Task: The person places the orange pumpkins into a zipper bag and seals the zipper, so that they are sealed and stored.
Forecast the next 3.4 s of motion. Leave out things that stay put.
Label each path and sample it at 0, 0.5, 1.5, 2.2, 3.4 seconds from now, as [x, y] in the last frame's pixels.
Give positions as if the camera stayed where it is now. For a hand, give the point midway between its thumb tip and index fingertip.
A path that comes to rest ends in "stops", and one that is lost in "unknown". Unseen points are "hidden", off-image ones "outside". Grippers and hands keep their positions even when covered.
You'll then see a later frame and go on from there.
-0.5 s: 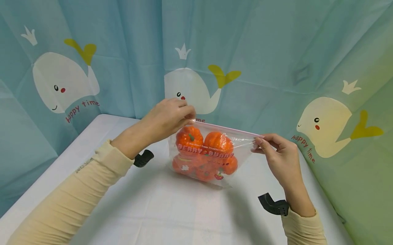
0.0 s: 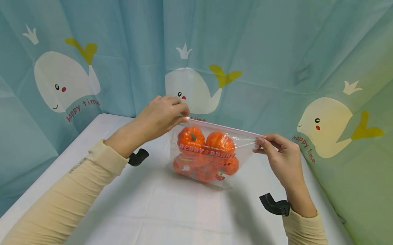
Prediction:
clear zipper bag of orange pumpkins: [207, 154] [207, 153] [207, 152] [207, 152] [204, 162]
left hand: [186, 120] [181, 118] [169, 114] [167, 115] [174, 120]
right hand: [258, 141] [258, 141] [258, 141] [259, 138] [248, 139]

